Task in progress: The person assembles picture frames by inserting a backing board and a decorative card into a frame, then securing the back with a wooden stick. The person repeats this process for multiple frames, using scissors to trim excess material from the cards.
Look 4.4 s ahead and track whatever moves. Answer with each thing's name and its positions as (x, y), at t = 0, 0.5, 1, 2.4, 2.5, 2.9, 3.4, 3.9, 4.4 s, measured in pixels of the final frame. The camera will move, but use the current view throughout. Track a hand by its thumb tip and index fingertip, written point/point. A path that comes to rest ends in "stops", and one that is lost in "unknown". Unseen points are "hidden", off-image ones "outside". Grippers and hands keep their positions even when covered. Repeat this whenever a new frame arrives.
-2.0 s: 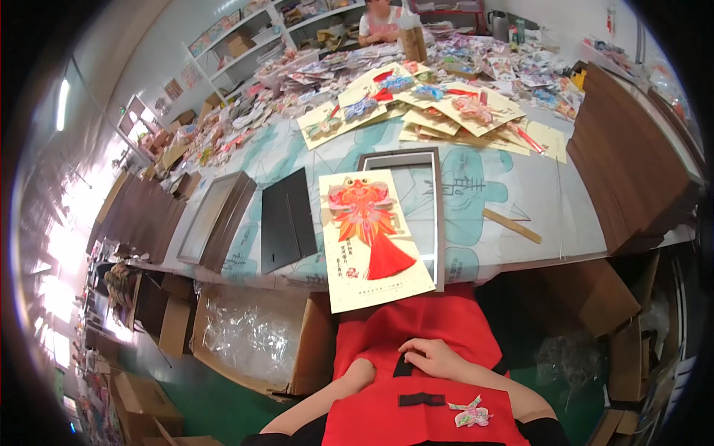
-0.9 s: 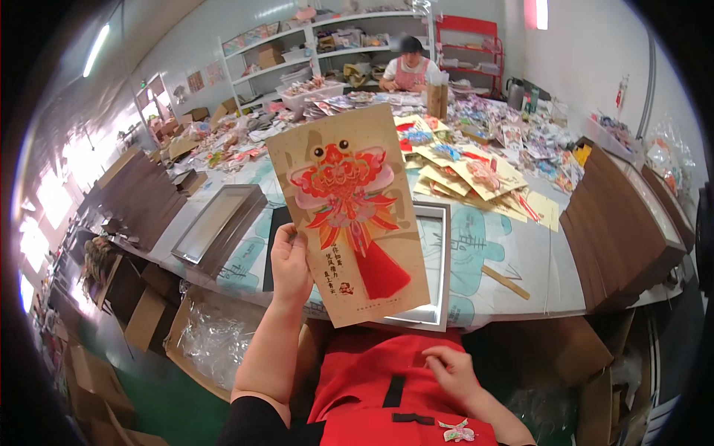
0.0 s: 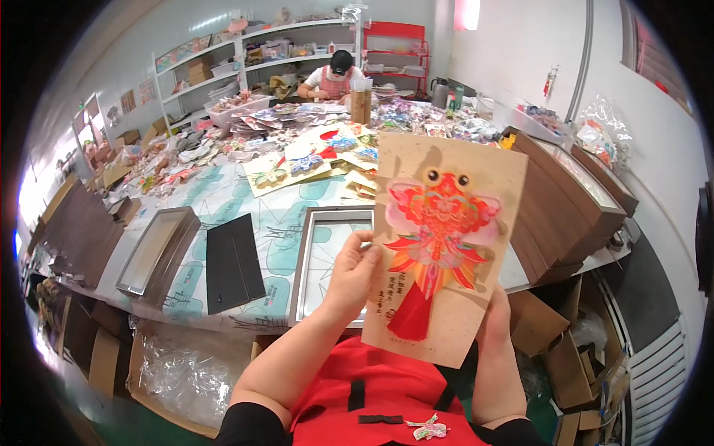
cream card with red goldfish and tassel: (437, 251) (503, 302) (498, 252) (505, 308) (503, 306) (503, 314) (503, 289) (441, 269) (343, 285)
brown wooden picture frame: (332, 263) (332, 263) (338, 266) (307, 218) (268, 197) (209, 219) (328, 259) (343, 271) (342, 271)
left hand: (385, 247)/(387, 237) (447, 305)/(452, 278) (310, 285)/(299, 269) (259, 227)/(243, 217) (232, 223)/(215, 217) (197, 226)/(182, 219) (290, 256)/(279, 250) (307, 261)/(299, 253) (307, 302)/(313, 282)
right hand: (488, 279)/(475, 271) (500, 272)/(492, 268) (543, 249)/(537, 244) (529, 292)/(505, 282) (530, 292)/(505, 281) (521, 296)/(503, 285) (541, 285)/(536, 280) (485, 248)/(477, 242) (384, 251)/(377, 250)

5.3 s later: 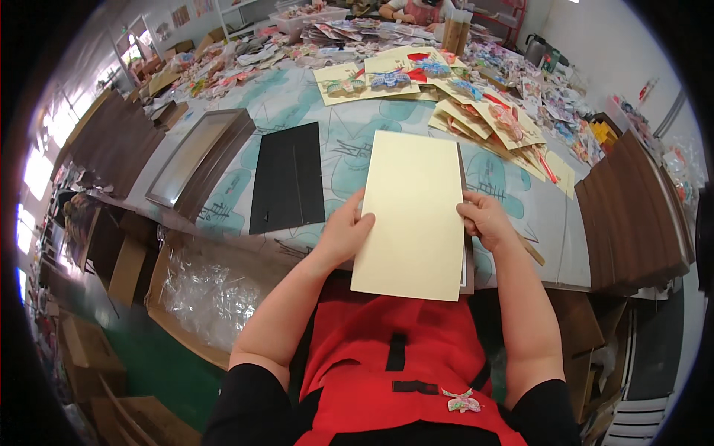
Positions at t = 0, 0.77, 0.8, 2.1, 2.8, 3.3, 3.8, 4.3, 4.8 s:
black backing board: (287, 178) (287, 178) (287, 178) (287, 178) (287, 178) (288, 179) (391, 203) (417, 207) (418, 209)
left hand: (371, 218)/(367, 190) (380, 216)/(372, 211) (381, 216)/(372, 211) (360, 260)/(354, 233) (267, 223)/(238, 209) (261, 206)/(265, 208) (337, 223)/(348, 208) (370, 239)/(365, 211) (377, 246)/(361, 212)
right hand: (457, 207)/(451, 197) (460, 201)/(457, 191) (460, 201)/(457, 191) (441, 279)/(443, 259) (471, 273)/(469, 264) (474, 282)/(472, 274) (471, 278)/(470, 266) (466, 281)/(465, 272) (460, 282)/(462, 274)

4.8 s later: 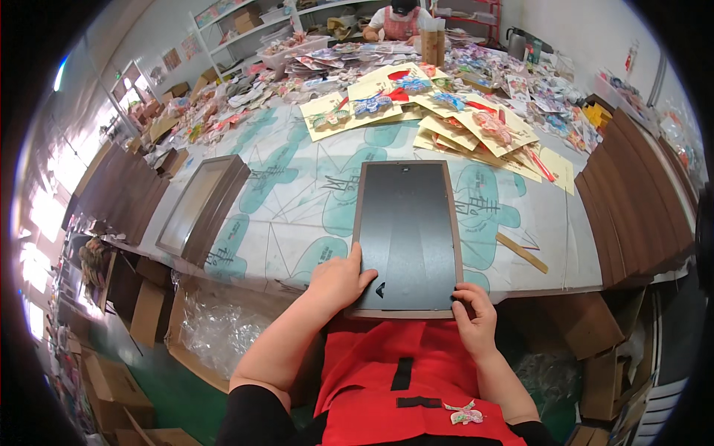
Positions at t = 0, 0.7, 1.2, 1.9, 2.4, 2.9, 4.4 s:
flat wooden stick: (522, 252) (515, 247) (464, 181) (413, 170) (383, 187) (380, 192) (465, 199)
left hand: (371, 278)/(352, 246) (414, 270)/(412, 238) (423, 278)/(422, 241) (428, 276)/(425, 241) (428, 273)/(424, 239) (429, 273)/(425, 237) (431, 317)/(428, 285)
right hand: (456, 305)/(457, 296) (518, 251)/(522, 244) (470, 183)/(466, 179) (416, 174)/(412, 169) (395, 194)/(385, 185) (393, 200)/(380, 192) (468, 202)/(463, 198)

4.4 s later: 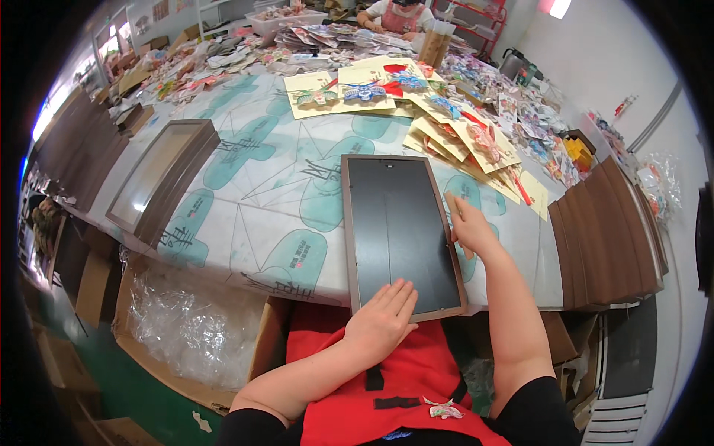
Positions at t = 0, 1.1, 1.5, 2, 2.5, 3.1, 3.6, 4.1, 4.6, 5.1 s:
black backing board: (399, 236) (399, 236) (399, 236) (399, 236) (399, 236) (399, 236) (400, 241) (400, 243) (400, 243) (416, 235)
flat wooden stick: (456, 212) (459, 260) (426, 259) (459, 297) (450, 306) (491, 248) stops
left hand: (412, 327)/(414, 295) (410, 324)/(413, 293) (408, 326)/(411, 296) (420, 321)/(427, 291) (429, 324)/(434, 298) (343, 265)/(329, 238) (349, 266)/(342, 237) (350, 265)/(342, 239) (347, 264)/(342, 243) (355, 307)/(364, 297)
right hand: (456, 214)/(451, 209) (463, 264)/(458, 249) (436, 280)/(435, 254) (462, 299)/(466, 301) (451, 307)/(459, 307) (462, 270)/(474, 234) (445, 305)/(456, 254) (450, 317)/(451, 307) (470, 322)/(469, 311) (414, 326)/(421, 284)

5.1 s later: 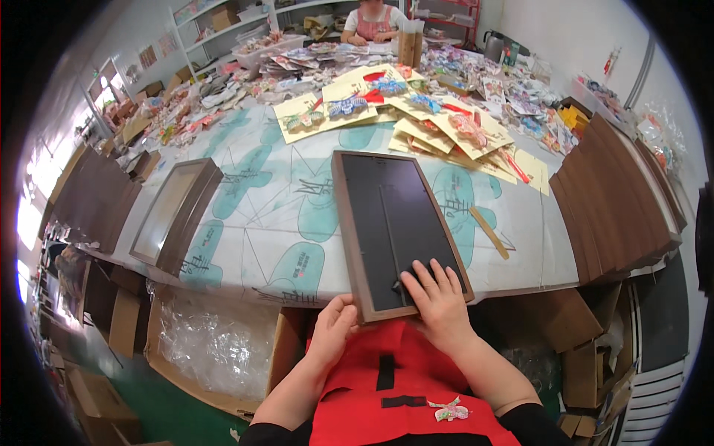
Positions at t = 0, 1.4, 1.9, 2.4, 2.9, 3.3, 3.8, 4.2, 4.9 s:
cream card with red goldfish and tassel: hidden (425, 307) (413, 333) (406, 345) (408, 324) (404, 270) (482, 192) (453, 167) (489, 214)
brown wooden picture frame: (397, 234) (427, 298) (414, 326) (408, 339) (410, 319) (399, 263) (476, 189) (447, 163) (480, 207)
left hand: (353, 306)/(363, 296) (330, 272)/(333, 259) (322, 312)/(324, 303) (304, 340)/(320, 337) (302, 307)/(312, 314) (415, 251)/(396, 202) (419, 283)/(375, 218) (422, 230)/(378, 180) (435, 243)/(414, 185)
right hand: (414, 319)/(409, 276) (510, 345)/(500, 308) (494, 361)/(483, 325) (490, 370)/(478, 334) (487, 363)/(476, 331) (473, 337)/(463, 301) (521, 310)/(505, 268) (488, 296)/(469, 252) (503, 270)/(496, 252)

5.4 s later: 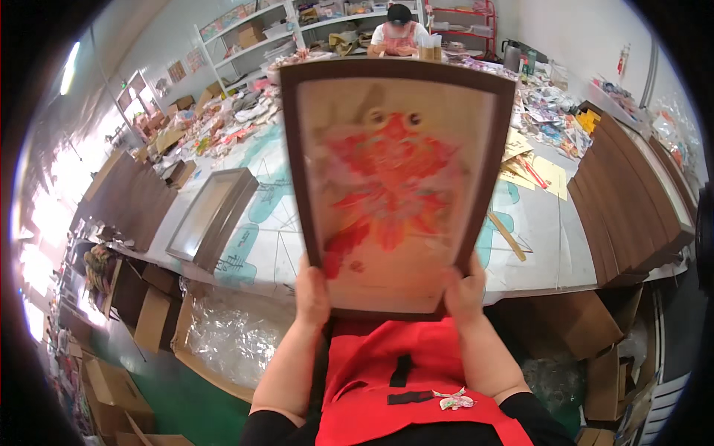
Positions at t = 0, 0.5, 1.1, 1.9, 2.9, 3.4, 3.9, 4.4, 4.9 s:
cream card with red goldfish and tassel: (393, 198) (433, 202) (456, 195) (681, 154) hidden hidden hidden hidden hidden
brown wooden picture frame: (394, 194) (432, 199) (451, 193) (676, 163) hidden hidden hidden (655, 159) (655, 159)
brown wooden picture frame with tan backing: (207, 214) (207, 214) (207, 214) (207, 214) (207, 214) (207, 214) (213, 229) (275, 216) (372, 202)
left hand: (312, 269)/(328, 244) (367, 265)/(365, 243) (388, 236)/(404, 236) (380, 262)/(379, 244) (290, 255)/(283, 243) (196, 251)/(196, 266) (215, 264)/(220, 265) (241, 263)/(244, 257) (323, 248)/(309, 223)
right hand: (445, 268)/(457, 234) (496, 271)/(494, 237) (542, 309)/(499, 261) unknown

